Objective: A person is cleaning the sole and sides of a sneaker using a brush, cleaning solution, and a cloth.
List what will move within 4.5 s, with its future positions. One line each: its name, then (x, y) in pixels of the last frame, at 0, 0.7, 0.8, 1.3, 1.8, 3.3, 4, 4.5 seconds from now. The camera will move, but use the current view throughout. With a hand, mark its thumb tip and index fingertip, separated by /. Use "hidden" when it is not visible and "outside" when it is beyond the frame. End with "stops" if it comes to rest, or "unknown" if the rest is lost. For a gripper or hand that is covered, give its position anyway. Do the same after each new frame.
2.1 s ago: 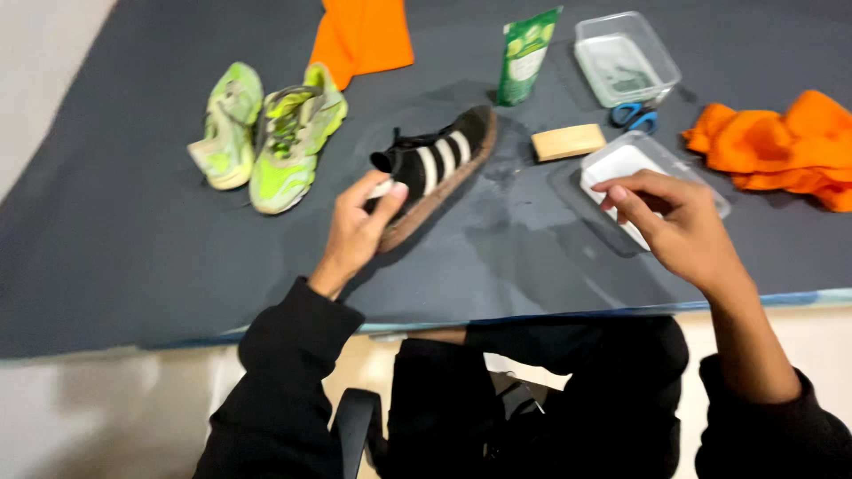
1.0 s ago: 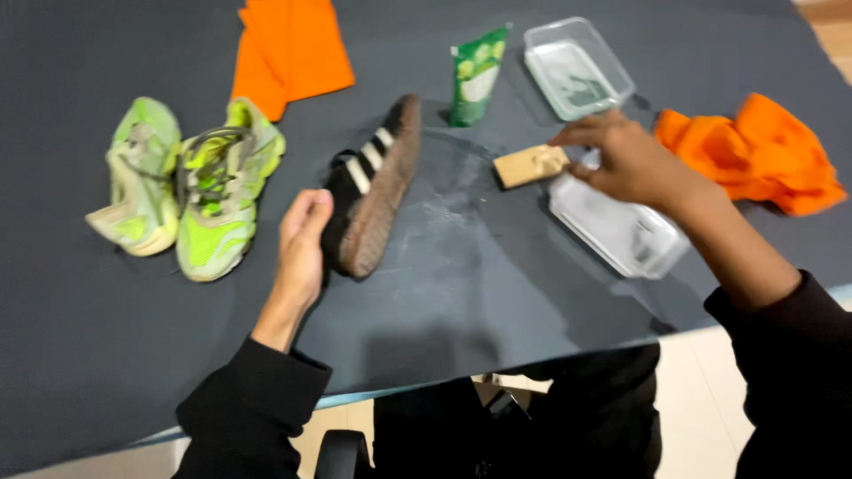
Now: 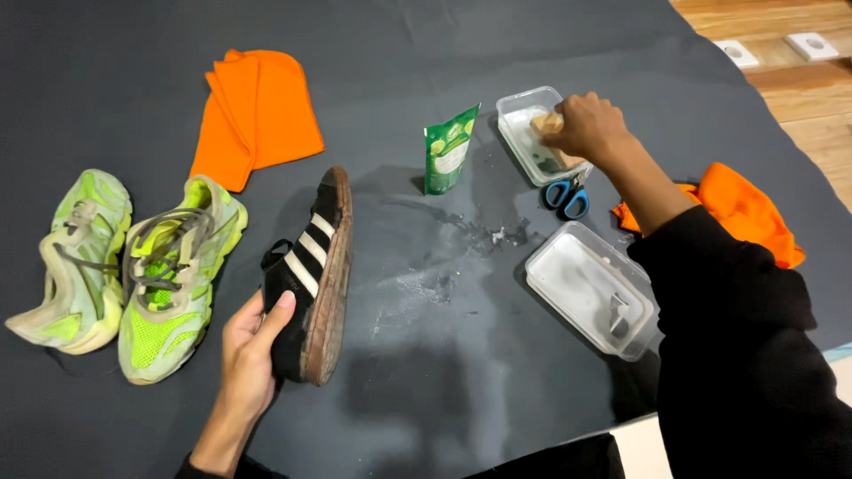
wooden scrub brush: (555, 136) (552, 126) (551, 120) (511, 142) (352, 256) (560, 139) (553, 128) (491, 192)
left hand: (289, 297)/(301, 274) (299, 294)/(313, 267) (298, 296)/(312, 271) (287, 287)/(308, 261) (298, 278)/(313, 280) (297, 294)/(308, 278) (296, 297)/(308, 270) (282, 281)/(302, 253)
right hand: (539, 142)/(559, 110) (538, 128)/(546, 100) (545, 131)/(551, 105) (513, 159)/(507, 140) (375, 262)/(329, 239) (555, 150)/(569, 98) (545, 130)/(556, 103) (505, 199)/(490, 166)

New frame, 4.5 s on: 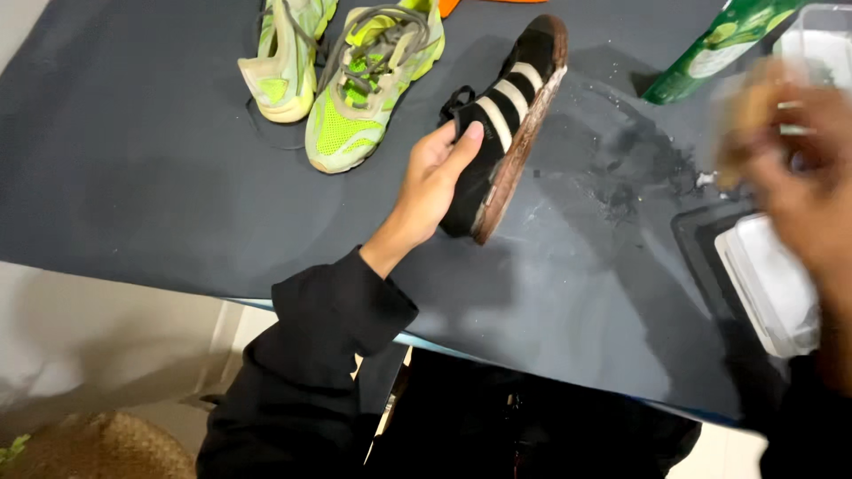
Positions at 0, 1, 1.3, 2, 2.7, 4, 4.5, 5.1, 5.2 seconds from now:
black sneaker with white stripes: (505, 126) (512, 121) (516, 117) (515, 121) (516, 123) (497, 122) (496, 121) (489, 114) (485, 117)
wooden scrub brush: (748, 122) (537, 197) (563, 155) (560, 146) (591, 106) (528, 168) (536, 149) (509, 163) (540, 125)
left hand: (480, 130)/(497, 111) (484, 130)/(499, 115) (489, 132)/(502, 119) (488, 135)/(501, 119) (487, 137)/(505, 133) (468, 121)/(484, 129) (467, 122)/(485, 122) (457, 115)/(474, 116) (457, 114)/(474, 113)
right hand: (761, 137)/(773, 86) (558, 208)/(538, 181) (564, 198)/(549, 164) (556, 201)/(543, 170) (577, 163)/(570, 127) (512, 206)/(510, 191) (533, 190)/(523, 165) (523, 180)/(533, 136) (537, 164)/(547, 120)

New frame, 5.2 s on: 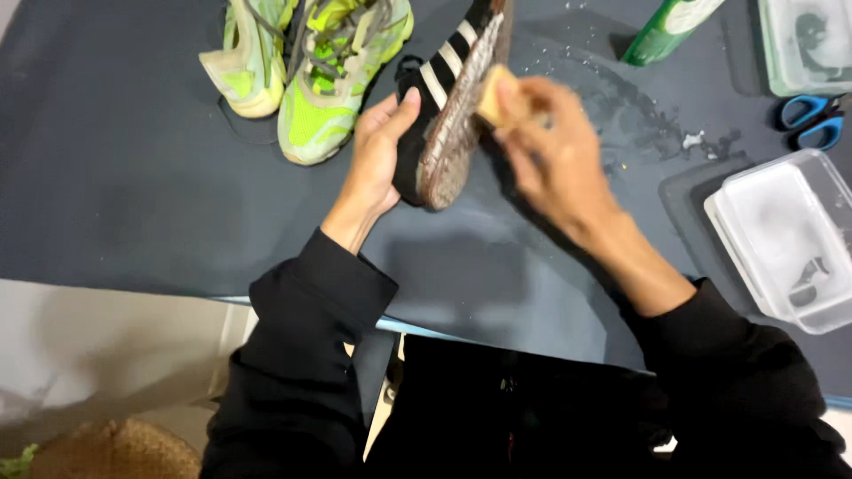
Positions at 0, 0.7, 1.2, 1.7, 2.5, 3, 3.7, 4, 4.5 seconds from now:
black sneaker with white stripes: (450, 96) (459, 100) (460, 101) (463, 98) (468, 139) (464, 135) (457, 134) (455, 129) (440, 126)
wooden scrub brush: (501, 100) (837, 20) (845, 0) outside (588, 28) (586, 48) (551, 94) (537, 112) (515, 71)
left hand: (419, 95)/(440, 92) (444, 109)/(455, 89) (447, 110)/(460, 95) (447, 111)/(464, 92) (450, 132)/(459, 129) (437, 136)/(445, 145) (437, 134)/(443, 142) (433, 132)/(440, 139) (420, 112)/(430, 118)
right hand: (503, 140)/(504, 94) (811, 29)/outside (815, 18)/outside (848, 12)/outside (590, 67)/(602, 6) (587, 84)/(576, 35) (555, 123)/(544, 84) (540, 136)/(535, 96) (506, 114)/(520, 69)

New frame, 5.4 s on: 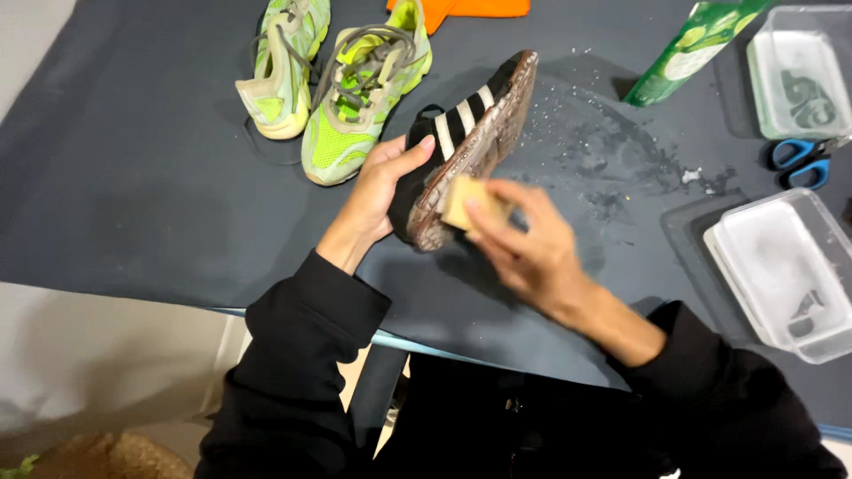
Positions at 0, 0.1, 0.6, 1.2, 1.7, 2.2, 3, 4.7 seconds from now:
black sneaker with white stripes: (466, 146) (464, 147) (464, 145) (470, 135) (465, 133) (461, 136) (446, 88) (392, 112)
wooden scrub brush: (471, 205) (517, 133) (512, 159) (509, 168) (502, 171) (523, 194) (678, 128) outside
left hand: (440, 134)/(449, 141) (441, 137)/(449, 143) (452, 137)/(458, 153) (461, 139)/(463, 166) (456, 135)/(457, 164) (450, 171)/(432, 195) outside (306, 28)/(318, 10)
right hand: (478, 218)/(478, 194) (499, 186)/(502, 162) (502, 202)/(496, 185) (508, 207)/(498, 180) (503, 220)/(485, 199) (524, 227)/(520, 209) (678, 148)/(714, 104) outside

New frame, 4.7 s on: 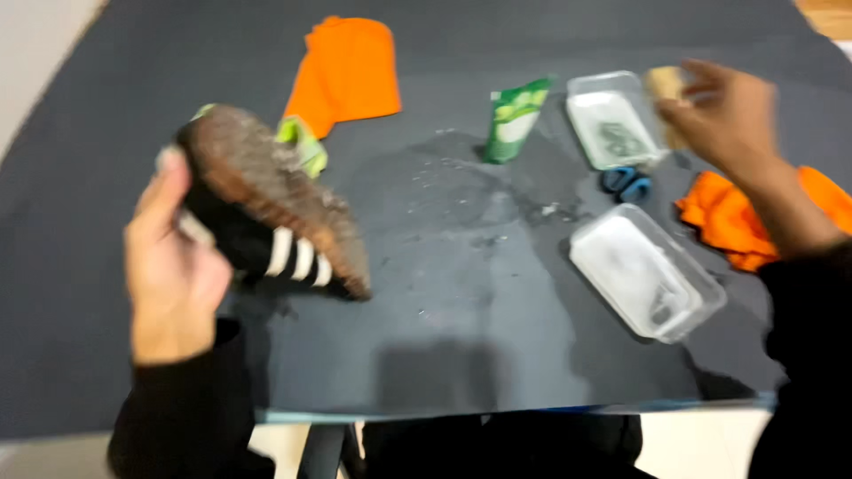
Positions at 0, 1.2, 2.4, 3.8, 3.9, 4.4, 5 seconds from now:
black sneaker with white stripes: (270, 206) (304, 209) (334, 195) (251, 217) (243, 223) (230, 239) (242, 248)
wooden scrub brush: (668, 101) (642, 104) (391, 185) (378, 238) (364, 226) (342, 259) (332, 227)
left hand: (180, 159)/(192, 144) (281, 173)/(303, 149) (305, 118)/(320, 115) (168, 181)/(176, 145) (150, 193)/(164, 163) (116, 226)/(138, 202) (135, 242)/(158, 213)
right hand: (662, 104)/(677, 68) (636, 109)/(652, 93) (395, 198)/(399, 154) (389, 265)/(368, 240) (382, 249)/(367, 219) (357, 277)/(340, 253) (343, 254)/(320, 235)

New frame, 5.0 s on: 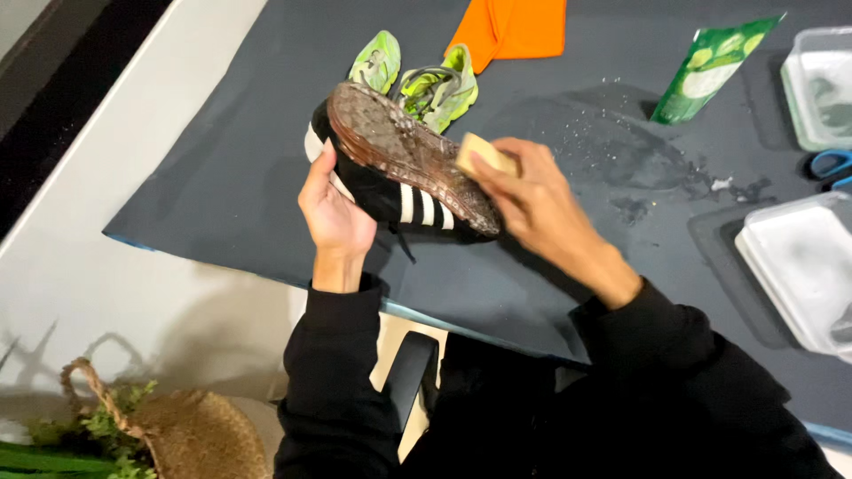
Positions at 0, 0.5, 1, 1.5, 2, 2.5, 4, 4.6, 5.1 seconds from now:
black sneaker with white stripes: (398, 165) (452, 139) (492, 152) (485, 146) (485, 146) (488, 143) (477, 151) (473, 148) (480, 154)
wooden scrub brush: (485, 158) outside outside outside outside (825, 73) (539, 159) (506, 116) (527, 150)
left hand: (324, 141)/(343, 120) (381, 81)/(394, 60) (444, 64)/(467, 61) (433, 66)/(456, 57) (433, 78)/(448, 63) (445, 64)/(476, 54) (431, 61)/(456, 53) (427, 69)/(458, 60) (433, 67)/(454, 63)
right hand: (487, 188)/(472, 164) outside (851, 104)/outside outside outside (840, 75)/outside (546, 189)/(531, 162) (518, 154)/(507, 102) (537, 183)/(518, 146)

